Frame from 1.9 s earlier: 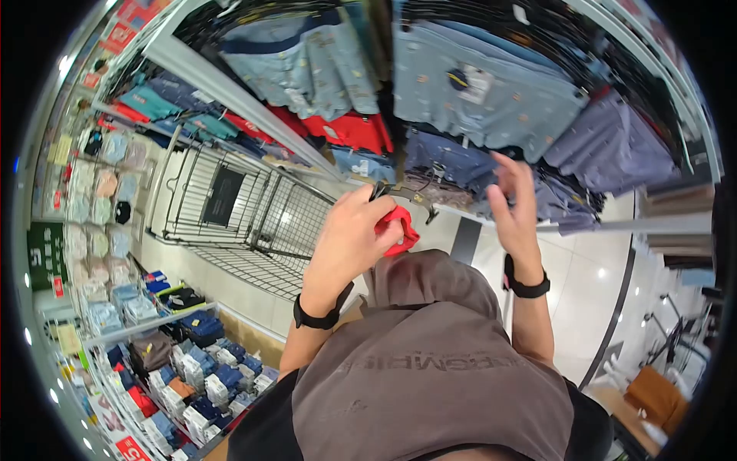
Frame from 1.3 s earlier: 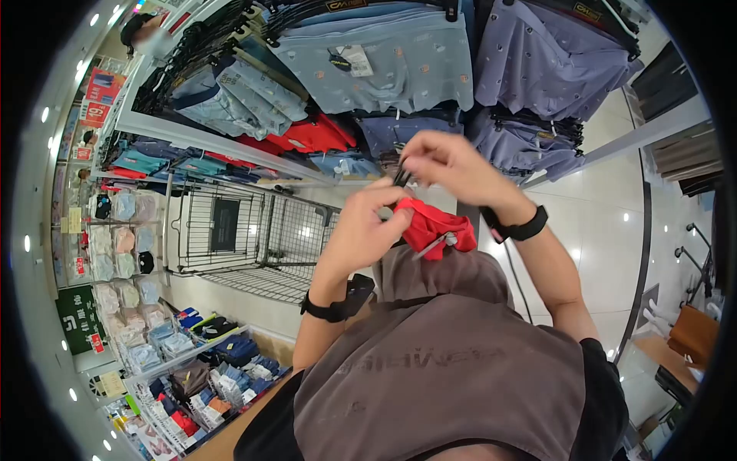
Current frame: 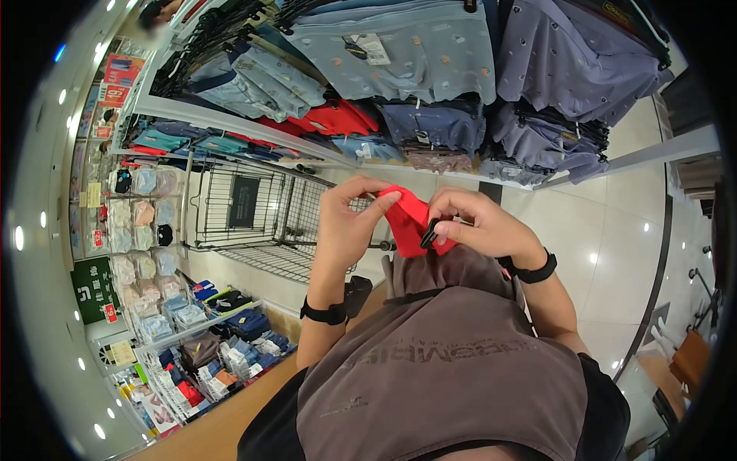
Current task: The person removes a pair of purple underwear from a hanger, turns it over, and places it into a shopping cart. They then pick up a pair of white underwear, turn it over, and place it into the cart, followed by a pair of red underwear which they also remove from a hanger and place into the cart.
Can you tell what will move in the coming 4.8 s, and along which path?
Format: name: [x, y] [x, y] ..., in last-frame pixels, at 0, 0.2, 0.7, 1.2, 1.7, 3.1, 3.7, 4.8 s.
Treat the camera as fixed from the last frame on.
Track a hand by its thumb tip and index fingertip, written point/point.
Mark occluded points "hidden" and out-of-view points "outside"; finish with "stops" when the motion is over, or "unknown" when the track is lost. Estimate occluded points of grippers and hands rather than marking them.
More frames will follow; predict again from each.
red underwear: [411, 221] [413, 212] [370, 180] [319, 218] [383, 238] [315, 237] [342, 193] [417, 230]
black clip hanger: [430, 234] [433, 244] [460, 237] [456, 215] [404, 221] [308, 179] [291, 162] [362, 220]
left hand: [394, 198]/[392, 192] [395, 204]/[395, 192] [284, 173]/[280, 162] [187, 207]/[184, 198] [369, 203]/[360, 191] [192, 262]/[193, 262] [230, 228]/[228, 225] [373, 218]/[404, 190]
right hand: [440, 228]/[437, 224] [436, 247]/[433, 238] [461, 243]/[457, 235] [467, 203]/[464, 197] [435, 204]/[443, 181] [399, 172]/[387, 161] [415, 142]/[413, 123] [443, 216]/[434, 198]

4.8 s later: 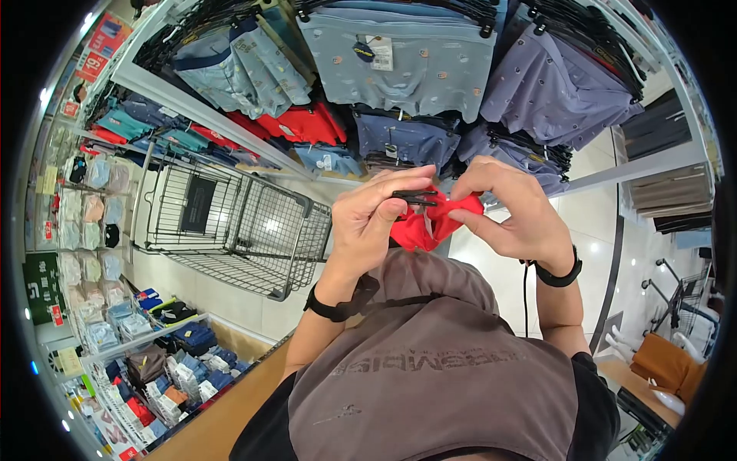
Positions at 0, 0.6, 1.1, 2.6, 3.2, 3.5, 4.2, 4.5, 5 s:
red underwear: [430, 225] [435, 211] [442, 203] [300, 134] stops
black clip hanger: [415, 197] [408, 188] [414, 184] [280, 106] [279, 113] stops
metal shopping cart: [236, 221] [236, 221] [236, 221] [236, 221] [236, 221] [236, 221] [226, 221] [221, 218] [220, 223]
left hand: [408, 202]/[425, 183] [404, 187]/[417, 169] [425, 185]/[424, 148] [245, 86]/[257, 72] [276, 249]/[270, 244] [286, 304]/[280, 304] [337, 323]/[347, 323] [311, 307]/[316, 308] [239, 289]/[244, 294]
right hand: [465, 207]/[463, 188] [449, 197]/[452, 178] [444, 185]/[449, 162] [302, 111]/[305, 105] [324, 153]/[333, 139] [301, 226]/[283, 209] [294, 247]/[277, 236] [279, 246]/[270, 235] [271, 256]/[268, 243]

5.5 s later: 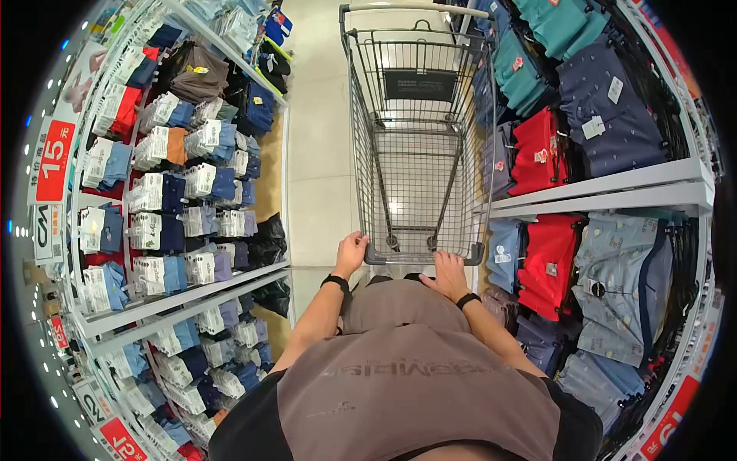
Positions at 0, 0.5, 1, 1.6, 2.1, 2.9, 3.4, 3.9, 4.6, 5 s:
metal shopping cart: [419, 144] [403, 113] [385, 89] [370, 76] [354, 73] [339, 34] [328, 18] outside outside outside
left hand: [367, 237]/[363, 241] [348, 258]/[346, 264] [318, 251]/[322, 256] [273, 250]/[277, 253] [251, 250]/[255, 256] [224, 166]/[226, 173] [238, 110]/[242, 115] [246, 102]/[243, 109] [263, 87]/[264, 91] [285, 17]/[285, 22]
right hand: [423, 276]/[438, 254] [414, 226]/[422, 217] [417, 199]/[423, 192] [341, 157]/[350, 156] [327, 143]/[333, 145] [311, 88]/[315, 88] [297, 60]/[302, 60] [301, 33]/[305, 33] [300, 8]/[304, 8] outside

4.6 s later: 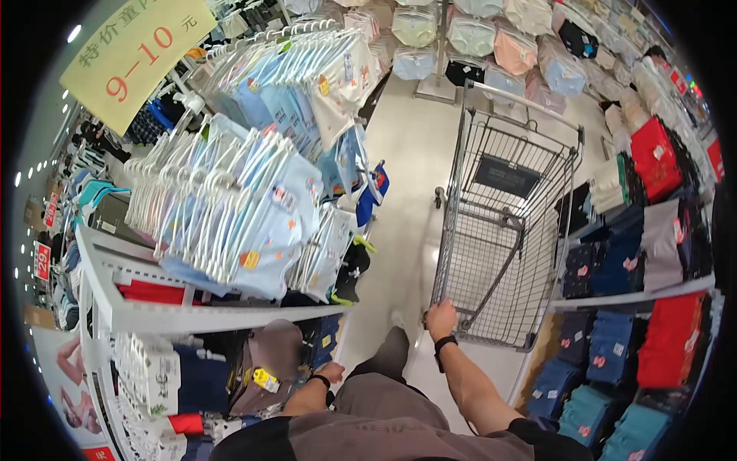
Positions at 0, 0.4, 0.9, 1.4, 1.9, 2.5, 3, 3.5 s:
metal shopping cart: [502, 225] [499, 184] [500, 146] [473, 113] [446, 95] [436, 83] [419, 75] [391, 70]
left hand: [345, 368]/[344, 369] [404, 273]/[400, 274] [402, 281]/[398, 281] [423, 272]/[421, 278] [455, 138]/[452, 149] [461, 115]/[461, 126] [442, 189]/[442, 195] [433, 124]/[437, 134]
right hand: [438, 303]/[444, 298] [449, 260]/[452, 264] [458, 222]/[460, 215] [458, 191]/[459, 184] [466, 164]/[466, 162] [481, 130]/[477, 128] [465, 119]/[459, 117] [439, 112]/[435, 110]

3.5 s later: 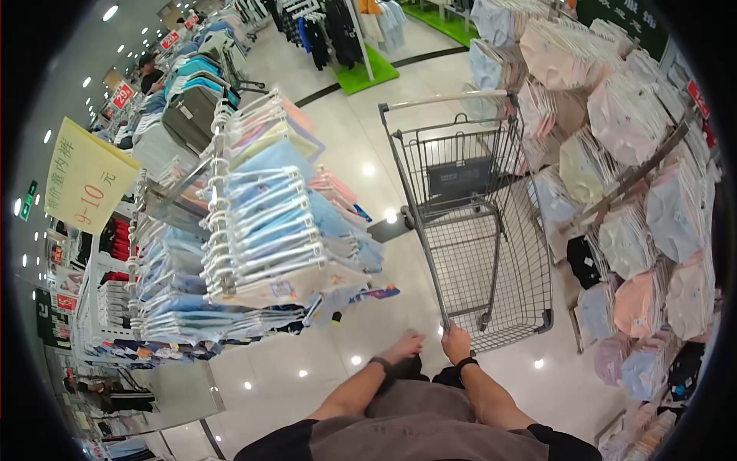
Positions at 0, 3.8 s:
metal shopping cart: [472, 225] [396, 103]
right hand: [446, 331]/[450, 321] [391, 177]/[400, 180]

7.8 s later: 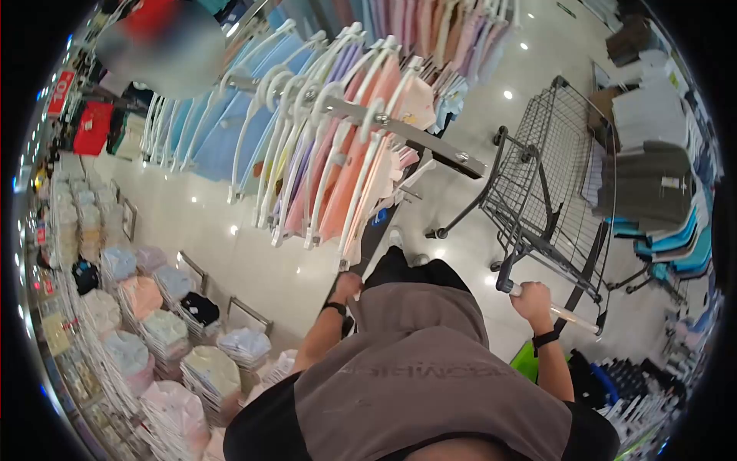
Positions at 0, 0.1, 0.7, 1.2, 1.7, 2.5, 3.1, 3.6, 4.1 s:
metal shopping cart: [555, 196] [552, 193] [558, 200] [564, 161] [573, 120] [569, 87] [599, 130] stops
pale pink underwear on a white hanger: [389, 167] [389, 167] [389, 167] [389, 167] [389, 167] [389, 167] [316, 235] [334, 229] [401, 215]
right hand: [515, 293]/[523, 296] [518, 294]/[525, 294] [516, 258]/[524, 257] [518, 162]/[526, 161] [517, 111]/[524, 113] [509, 84]/[519, 86] [376, 184]/[363, 152] [350, 154]/[347, 147] [431, 152]/[428, 147]

